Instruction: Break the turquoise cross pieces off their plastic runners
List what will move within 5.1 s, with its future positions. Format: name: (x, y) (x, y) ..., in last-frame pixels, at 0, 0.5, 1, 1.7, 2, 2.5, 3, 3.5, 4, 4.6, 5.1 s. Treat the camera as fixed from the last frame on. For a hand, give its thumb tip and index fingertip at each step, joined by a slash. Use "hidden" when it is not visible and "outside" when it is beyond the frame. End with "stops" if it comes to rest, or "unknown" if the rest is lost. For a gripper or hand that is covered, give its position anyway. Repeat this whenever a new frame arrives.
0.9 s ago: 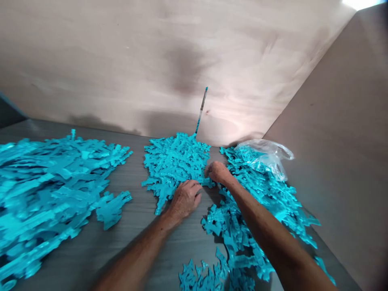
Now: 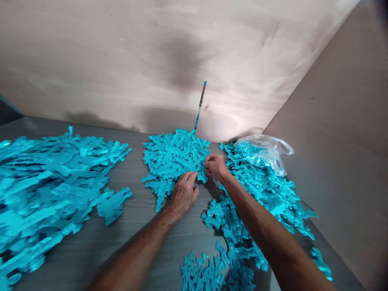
left hand: (195, 187)/(199, 173) (195, 184)/(197, 171) (217, 227)/(217, 222) (217, 222)/(217, 220) (221, 217)/(219, 217) (215, 197)/(215, 202) (224, 210)/(222, 202) (221, 206)/(222, 205) (219, 214)/(225, 198) (222, 212)/(217, 204) (237, 224)/(227, 202)
right hand: (200, 162)/(202, 160) (206, 156)/(205, 154) (243, 245)/(241, 244) (214, 277)/(211, 281) (217, 276)/outside (233, 230)/(231, 232) (235, 222)/(234, 219) (242, 217)/(241, 216) (242, 220)/(236, 213) (237, 221)/(237, 219) (236, 216)/(237, 215)

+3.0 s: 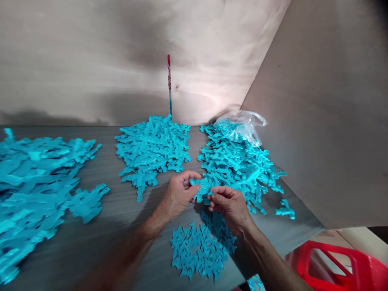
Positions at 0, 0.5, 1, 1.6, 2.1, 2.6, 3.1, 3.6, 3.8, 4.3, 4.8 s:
turquoise plastic cross piece: (204, 188) (206, 190) (204, 187) (206, 188) (206, 185) (206, 185) (206, 185) (205, 185) (205, 185) (210, 183) (210, 184)
left hand: (202, 186)/(201, 180) (199, 184)/(201, 183) (198, 191)/(203, 176) (200, 189)/(195, 183) (212, 195)/(204, 179) (207, 186)/(206, 186) (207, 190)/(204, 184) (202, 188)/(205, 182) (205, 188)/(204, 183) (208, 190)/(202, 186) (209, 193)/(209, 183)
right hand: (211, 194)/(212, 193) (218, 189)/(219, 189) (219, 192)/(214, 187) (213, 193)/(214, 192) (212, 189)/(214, 188) (213, 194)/(214, 193) (210, 192)/(211, 193) (212, 189)/(210, 188) (214, 189)/(211, 192) (217, 193)/(215, 195) (215, 193)/(213, 195)

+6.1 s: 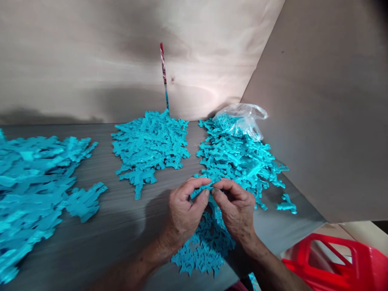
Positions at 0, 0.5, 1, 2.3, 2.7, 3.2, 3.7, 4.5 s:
turquoise plastic cross piece: (205, 188) (212, 188) (211, 190) (208, 189) (207, 191) (160, 160) hidden hidden
left hand: (205, 190)/(210, 183) (207, 193)/(216, 186) (209, 193)/(216, 188) (207, 193)/(209, 184) (204, 194)/(208, 188) (170, 169)/(174, 162) (196, 187)/(200, 184) (194, 184)/(196, 183)
right hand: (215, 189)/(214, 191) (220, 194)/(219, 193) (219, 192)/(218, 195) (216, 192)/(220, 181) (212, 194)/(216, 185) (227, 197)/(224, 192) (207, 230)/(204, 224) (218, 225)/(213, 226)

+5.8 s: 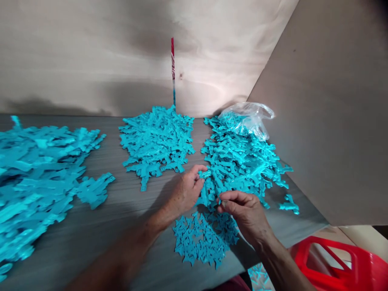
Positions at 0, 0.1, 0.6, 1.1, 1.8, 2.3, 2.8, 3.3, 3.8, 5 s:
turquoise plastic cross piece: (208, 186) (208, 187) (212, 194) (215, 189) (216, 196) (218, 196) (218, 195) (222, 195) (218, 194) (219, 195)
left hand: (203, 180)/(208, 171) (206, 182)/(209, 172) (214, 192)/(218, 184) (209, 200)/(217, 177) (207, 198)/(216, 201) (218, 200)/(218, 207) (218, 199)/(218, 206) (215, 202)/(222, 197) (210, 203)/(218, 190) (215, 198)/(224, 187)
right hand: (222, 202)/(222, 199) (221, 202)/(223, 197) (219, 201)/(221, 199) (222, 202)/(223, 196) (226, 198)/(227, 196) (226, 200)/(224, 198) (224, 200)/(223, 202) (237, 193)/(237, 191) (234, 202)/(231, 201) (225, 200)/(223, 203)

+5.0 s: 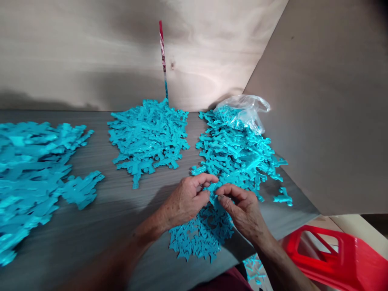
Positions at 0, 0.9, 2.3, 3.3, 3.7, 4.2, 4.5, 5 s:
left hand: (209, 194)/(218, 182) (212, 196)/(219, 186) (210, 188)/(207, 182) (210, 185)/(215, 185) (211, 186)/(218, 185) (210, 195)/(219, 187) (210, 194)/(219, 187) (214, 195)/(223, 189)
right hand: (219, 196)/(217, 199) (224, 197)/(225, 198) (222, 197)/(221, 196) (222, 192)/(222, 193) (223, 192)/(220, 194) (223, 190)/(221, 192) (224, 192)/(221, 195) (227, 200)/(225, 206)

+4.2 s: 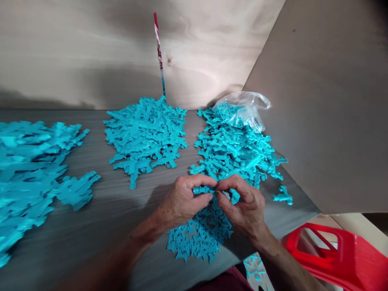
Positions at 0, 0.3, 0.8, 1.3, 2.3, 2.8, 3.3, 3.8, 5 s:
turquoise plastic cross piece: (209, 190) (209, 190) (211, 192) (211, 187) (211, 185) (217, 180) (220, 183) (220, 184) (213, 188)
right hand: (222, 190)/(219, 193) (223, 192)/(219, 196) (225, 200)/(223, 207) (223, 191)/(219, 193) (216, 188)/(219, 176) (219, 192)/(216, 187) (222, 197)/(217, 193) (222, 195)/(221, 193) (218, 192)/(221, 192)

